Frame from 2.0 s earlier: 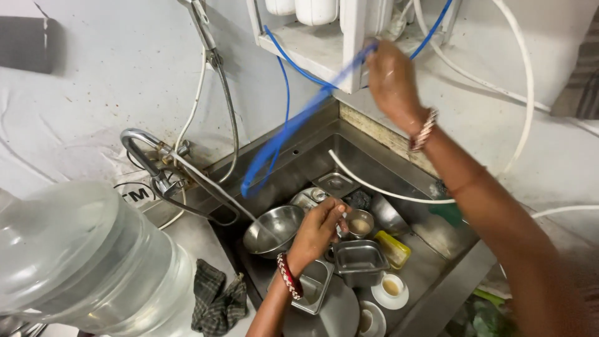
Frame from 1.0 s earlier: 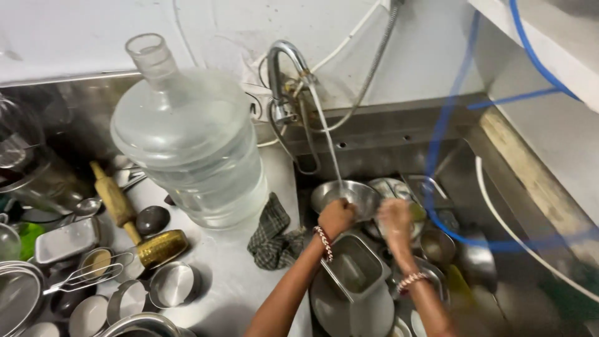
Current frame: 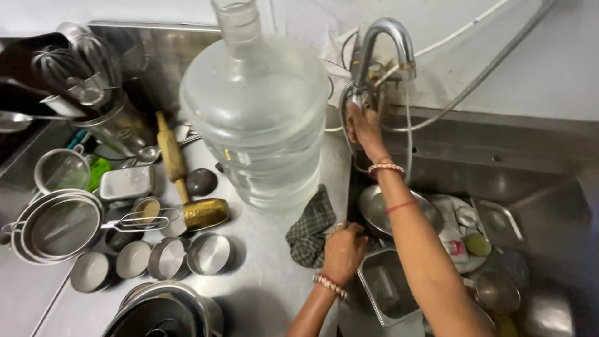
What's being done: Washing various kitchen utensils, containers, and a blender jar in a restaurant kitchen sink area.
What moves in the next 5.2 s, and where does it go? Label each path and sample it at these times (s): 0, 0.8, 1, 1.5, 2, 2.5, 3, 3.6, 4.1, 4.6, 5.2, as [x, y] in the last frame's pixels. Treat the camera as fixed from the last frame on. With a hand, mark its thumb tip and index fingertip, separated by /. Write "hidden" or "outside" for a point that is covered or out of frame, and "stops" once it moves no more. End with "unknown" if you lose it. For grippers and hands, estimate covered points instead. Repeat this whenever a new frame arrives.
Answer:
dark checked cloth: [311, 232] [319, 180] [328, 162] [311, 222] [306, 227] [324, 259] [296, 317] [293, 312] [294, 314] outside outside
chrome faucet lever: [359, 101] [352, 116] stops
steel blender jar with black rim: [164, 316] [164, 316] [164, 316] [164, 316] [164, 316] [164, 316] [164, 316] [164, 316] [208, 294] [208, 301] [208, 301]
left hand: [364, 235]/[361, 229] [312, 275]/[301, 247] [310, 271]/[300, 246] outside/[309, 292] [311, 305]/[299, 261] [308, 213]/[301, 196] [314, 207]/[304, 182] outside [183, 316]/[160, 290] outside outside
right hand: [345, 108]/[353, 117] [323, 162]/[317, 147] [329, 161]/[336, 145] [313, 225]/[309, 199] [301, 253]/[294, 228] [306, 276]/[308, 255] outside/[284, 327] [298, 312]/[289, 281] [301, 304]/[295, 281] outside/[289, 335] outside

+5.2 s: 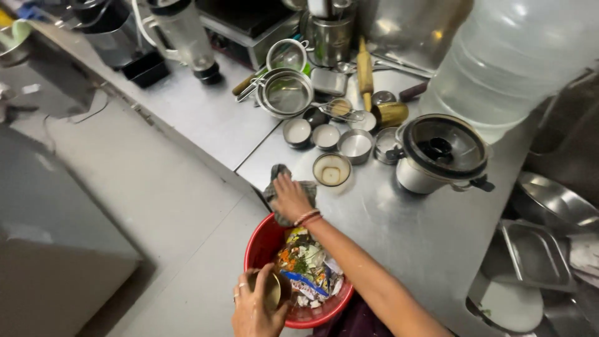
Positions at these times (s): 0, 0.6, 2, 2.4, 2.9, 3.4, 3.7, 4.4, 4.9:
dark checked cloth: [285, 194] [466, 251] [465, 201] [465, 196] [462, 193] [491, 184] stops
chrome faucet lever: [594, 55] [594, 55] [594, 55] [594, 55] [594, 55] [594, 55] [594, 71] [590, 60] [590, 60]
brass cup: [268, 289] [370, 224] [390, 201] stops
round clear lid: [331, 169] [331, 169] [314, 85] [345, 49] stops
small steel bowl: [356, 146] [356, 146] [356, 146] [356, 146] [341, 133] [364, 95] [439, 188] [589, 157] [593, 136]
left hand: [293, 299]/[274, 257] [370, 241]/[379, 206] [318, 94]/[304, 91] [349, 123]/[345, 111] [339, 143]/[340, 141] [365, 116]/[366, 110] [433, 198]/[432, 194] [578, 132]/[581, 143] [582, 118]/[578, 126]
right hand: [284, 194]/[281, 175] [461, 252]/[475, 241] [460, 230]/[460, 206] [455, 220]/[455, 199] [430, 216]/[432, 194] [544, 121]/[564, 110] [560, 83]/[593, 69] outside/[587, 138] [578, 153]/[578, 138]

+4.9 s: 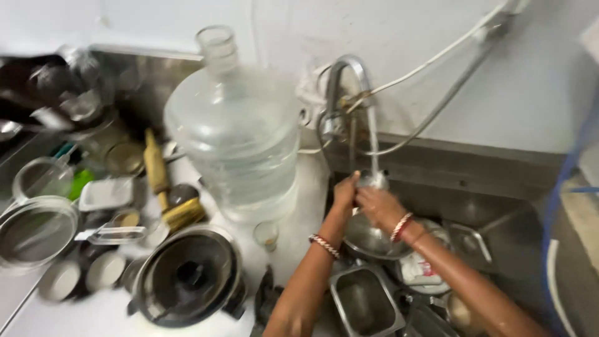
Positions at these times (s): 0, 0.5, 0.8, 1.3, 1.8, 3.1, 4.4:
small steel bowl: [371, 185] [344, 203] [327, 215] [297, 235] stops
large clear water jug: [239, 140] [239, 140] [239, 140] [239, 140] [239, 140] [241, 139] [251, 153]
steel masher with dark handle: [199, 182] [199, 182] [199, 182] [199, 182] hidden [210, 120] [245, 66]
left hand: [358, 171]/[362, 175] [283, 192]/[231, 189] [278, 179]/[217, 179] [303, 165]/[249, 163] [216, 210]/[204, 186] [205, 143]/[206, 135] [241, 82]/[203, 33]
right hand: [365, 208]/[359, 195] [294, 237]/[287, 221] [289, 199]/[301, 170] [304, 198]/[310, 176] [299, 213]/[307, 189] [238, 67]/[245, 39] [240, 98]/[289, 51]

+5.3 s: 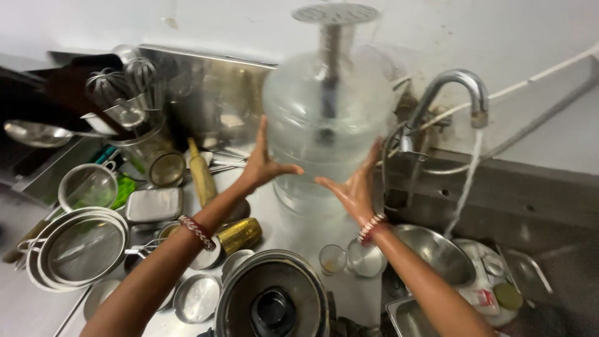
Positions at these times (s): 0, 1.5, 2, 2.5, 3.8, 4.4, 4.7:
small steel bowl: [367, 257] [445, 208] [435, 228] [425, 247] [419, 242] [470, 216] [498, 243]
small clear glass: [332, 259] [332, 259] [332, 259] [332, 259] [336, 250] [427, 239] [421, 256]
left hand: [300, 177]/[259, 117] [436, 198]/[452, 198] [419, 221]/[436, 219] [405, 230]/[420, 232] [368, 267]/[353, 247] [432, 254]/[432, 242] [423, 248]/[416, 246]
right hand: [315, 185]/[381, 143] [451, 234]/[450, 222] [392, 174]/[409, 161] [399, 144]/[420, 134] [432, 244]/[435, 234] [485, 221]/[490, 205] [507, 248]/[513, 233]

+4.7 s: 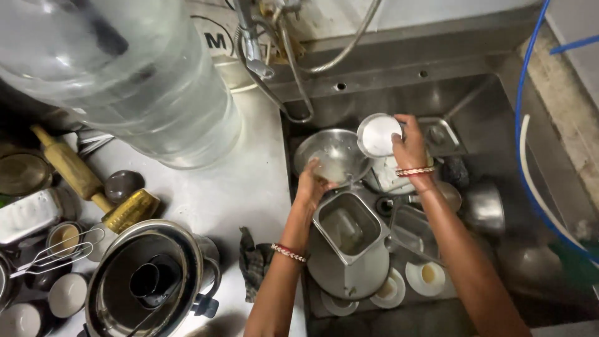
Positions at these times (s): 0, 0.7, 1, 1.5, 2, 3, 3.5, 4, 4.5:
small steel bowl: [380, 135] [365, 214] stops
small clear glass: [325, 170] [343, 212] [343, 214] hidden hidden hidden hidden hidden hidden
left hand: [322, 162]/[320, 162] [355, 224]/[344, 220] [350, 230]/[344, 220] [331, 271]/[332, 251] [297, 254]/[300, 234] [291, 265]/[288, 250] [296, 256]/[293, 240] [295, 258]/[293, 242] [288, 265]/[285, 250]
right hand: [392, 136]/[396, 119] [377, 219]/[379, 210] [457, 241]/[458, 241] [395, 283]/[391, 273] [399, 187]/[397, 186] [408, 149]/[408, 149] [431, 155]/[431, 160] [400, 179]/[404, 175] [400, 171]/[402, 168]

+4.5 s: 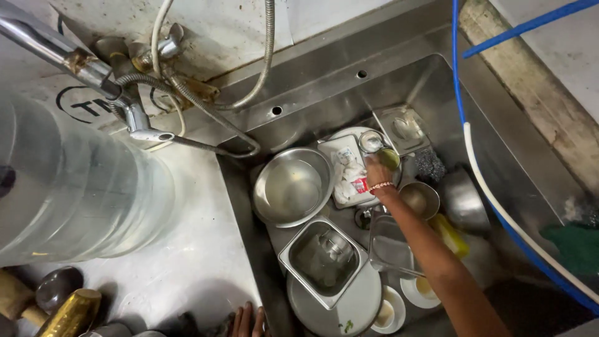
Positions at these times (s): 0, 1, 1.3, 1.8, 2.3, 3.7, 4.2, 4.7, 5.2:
flat rectangular steel tray: [347, 171] [347, 171] [347, 171] [347, 171] [352, 169] outside outside outside outside
crumpled paper and wrappers: [352, 178] [352, 178] [352, 178] [352, 178] [357, 168] outside outside outside outside
left hand: [268, 319]/[260, 305] [264, 321]/[257, 304] [264, 321]/[257, 304] [261, 321]/[255, 303] [264, 318]/[257, 303] outside outside outside outside
right hand: [365, 171]/[367, 167] [370, 173]/[367, 169] [370, 180]/[368, 174] [370, 172]/[370, 164] [377, 176]/[382, 175] outside outside outside outside

